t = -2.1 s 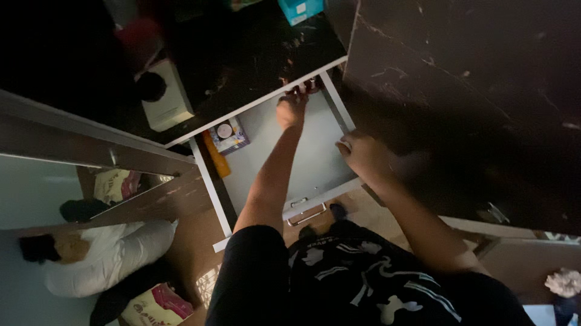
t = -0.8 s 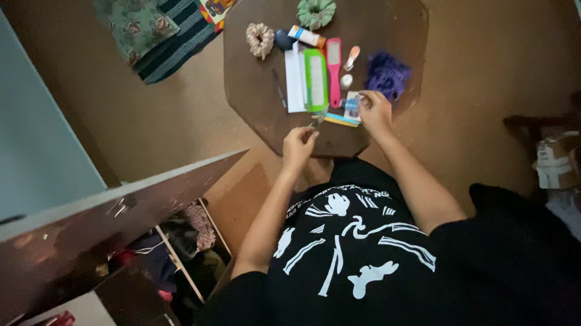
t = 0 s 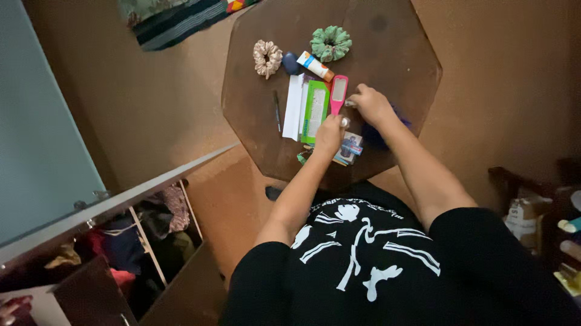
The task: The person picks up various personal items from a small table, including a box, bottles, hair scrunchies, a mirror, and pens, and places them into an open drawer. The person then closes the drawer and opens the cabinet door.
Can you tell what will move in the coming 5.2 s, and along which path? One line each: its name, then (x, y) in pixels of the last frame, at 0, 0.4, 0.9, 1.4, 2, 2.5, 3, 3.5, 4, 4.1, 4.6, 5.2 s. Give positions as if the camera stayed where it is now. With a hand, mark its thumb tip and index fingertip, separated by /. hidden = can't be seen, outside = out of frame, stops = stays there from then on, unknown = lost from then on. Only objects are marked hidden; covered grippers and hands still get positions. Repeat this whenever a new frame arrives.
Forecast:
clear bottle with white cap: (345, 122) (277, 172) outside outside (21, 310) outside outside outside outside outside outside outside
glitter nail polish with white cap: (350, 102) (335, 123) outside (73, 258) (94, 242) (96, 215) stops
left hand: (344, 123)/(344, 118) (307, 148)/(296, 142) (137, 310)/(128, 322) (70, 309)/(51, 308) (90, 239)/(75, 237) (51, 232)/(31, 229) (47, 184)/(20, 170) (22, 174)/(33, 167) (31, 169)/(21, 159) (23, 169)/(40, 162) (43, 183)/(26, 168) (47, 187)/(27, 171)
right hand: (354, 105)/(352, 102) (364, 108)/(360, 95) (123, 304)/(98, 300) (84, 248)/(78, 247) (92, 250)/(82, 244) (35, 253)/(14, 246) (28, 174)/(33, 167) (25, 153)/(19, 139) (19, 158)/(14, 144) (14, 161)/(7, 146) (19, 146)/(11, 134) (5, 171)/outside

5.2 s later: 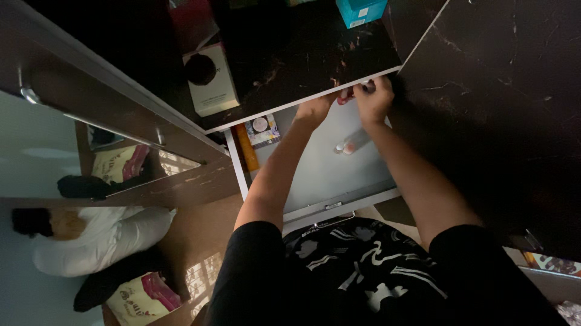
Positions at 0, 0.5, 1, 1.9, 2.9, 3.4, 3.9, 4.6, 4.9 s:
clear bottle with white cap: (366, 87) (357, 88) (359, 85) (357, 86) (358, 91) (349, 89) stops
glitter nail polish with white cap: (338, 149) (338, 149) (338, 149) (338, 149) (338, 149) (334, 151) (318, 110) (319, 99) (319, 97)
peach cosmetic bottle: (349, 149) (349, 149) (349, 149) (349, 149) (349, 149) (349, 150) (339, 124) (327, 95) (328, 94)
left hand: (329, 99)/(341, 86) (333, 98)/(329, 88) (337, 97)/(317, 91) (337, 95)/(308, 85) (326, 110)/(307, 99) (335, 161)/(339, 146) (318, 118)/(315, 108) (318, 106)/(312, 100) (320, 101)/(314, 98)
right hand: (358, 82)/(366, 75) (352, 81)/(363, 80) (359, 94)/(364, 79) (358, 89)/(362, 71) (366, 86)/(365, 80) (347, 163)/(347, 152) (329, 101)/(328, 101) (346, 93)/(344, 91) (360, 104)/(359, 102)

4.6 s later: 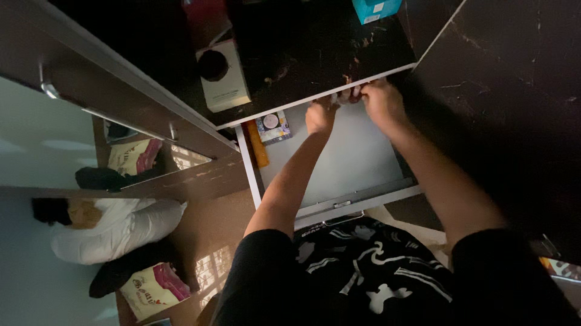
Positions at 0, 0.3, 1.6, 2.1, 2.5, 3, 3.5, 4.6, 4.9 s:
peach cosmetic bottle: (344, 96) (344, 94) (344, 94) (344, 94) (344, 92) hidden hidden (326, 102) (326, 102)
left hand: (334, 106)/(327, 100) (336, 101)/(330, 98) (334, 102)/(329, 101) (337, 102)/(329, 102) (340, 100)/(328, 98) (340, 101)/(333, 101) (338, 108)/(325, 106) (332, 128)/(325, 125) (346, 124)/(344, 111)
right hand: (365, 96)/(363, 93) (379, 107)/(378, 104) (363, 87)/(364, 89) (358, 88)/(359, 85) (347, 95)/(350, 91) (354, 115)/(362, 112) (345, 117)/(352, 113) (364, 106)/(358, 102) (363, 103)/(357, 100)

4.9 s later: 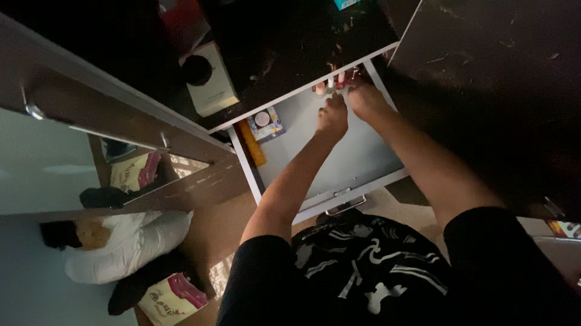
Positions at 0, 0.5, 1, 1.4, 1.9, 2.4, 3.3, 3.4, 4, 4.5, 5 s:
white and purple packet: hidden hidden (580, 311) (580, 311) (580, 311) (564, 295) outside outside outside outside outside
green packet: hidden hidden (518, 286) (518, 286) (518, 286) (518, 286) (518, 286) (518, 286) (518, 286) (515, 309) (510, 299)
left hand: (339, 115)/(336, 102) (345, 122)/(342, 116) (386, 245)/(392, 232) (445, 305)/(443, 291) (459, 271)/(453, 265) (477, 271)/(470, 259) (472, 311)/(469, 300) (463, 315)/(458, 305) (439, 301)/(434, 300) (428, 292)/(426, 286) (431, 289)/(427, 284)
right hand: (355, 92)/(349, 89) (359, 106)/(355, 104) (415, 243)/(420, 232) (457, 303)/(464, 292) (488, 324)/(495, 319) (486, 310)/(489, 307) (483, 302)/(483, 291) (472, 306)/(472, 292) (450, 305)/(454, 290) (504, 310)/(509, 318) (492, 295)/(506, 305)

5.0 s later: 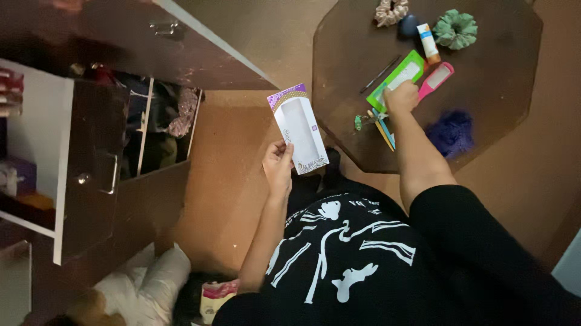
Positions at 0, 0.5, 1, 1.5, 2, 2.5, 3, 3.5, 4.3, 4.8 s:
white and purple packet: (299, 129) (277, 128) (277, 129) (287, 127) (273, 152) (102, 285) outside outside outside (40, 280)
green packet: (397, 81) (407, 86) (397, 42) (408, 71) (390, 69) (237, 166) (160, 220) (135, 262) (129, 251) (136, 169)
left hand: (290, 144)/(289, 141) (285, 145)/(284, 142) (283, 147)/(283, 144) (286, 148)/(285, 145) (282, 151)/(281, 148) (243, 177)/(242, 169) (180, 228)/(178, 224) (152, 265)/(157, 261) (130, 323)/outside outside
right hand: (386, 89)/(404, 88) (389, 88)/(422, 94) (388, 52)/(397, 49) (403, 75)/(408, 75) (382, 78)/(387, 70) (251, 181)/(246, 148) (182, 229)/(156, 202) (151, 259)/(119, 234) (125, 243)/(114, 238) (144, 173)/(123, 168)

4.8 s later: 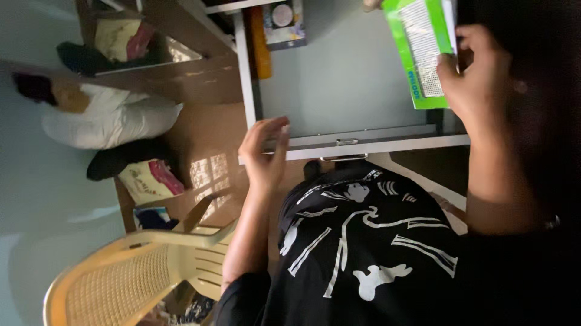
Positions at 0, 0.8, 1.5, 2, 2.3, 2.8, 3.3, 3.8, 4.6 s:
white and purple packet: (449, 32) (440, 25) (431, 28) (453, 15) (390, 52) outside outside outside outside
green packet: (421, 50) (433, 43) (421, 48) (416, 35) (377, 70) outside outside outside outside
small purple patterned box: (284, 23) (284, 23) (284, 23) (284, 23) (284, 23) (297, 6) (299, 18) (298, 11) (297, 9)
left hand: (283, 129)/(282, 119) (416, 98)/(428, 31) (400, 99)/(412, 21) (401, 66)/(388, 48) (353, 71)/(346, 63) (320, 36)/outside (311, 47)/(296, 12) (313, 42)/(295, 5) (313, 39)/outside
right hand: (444, 61)/(453, 43) (448, 50)/(455, 33) (416, 60)/(439, 35) (422, 52)/(430, 32) (414, 63)/(446, 17) (439, 18)/(445, 20) outside outside outside

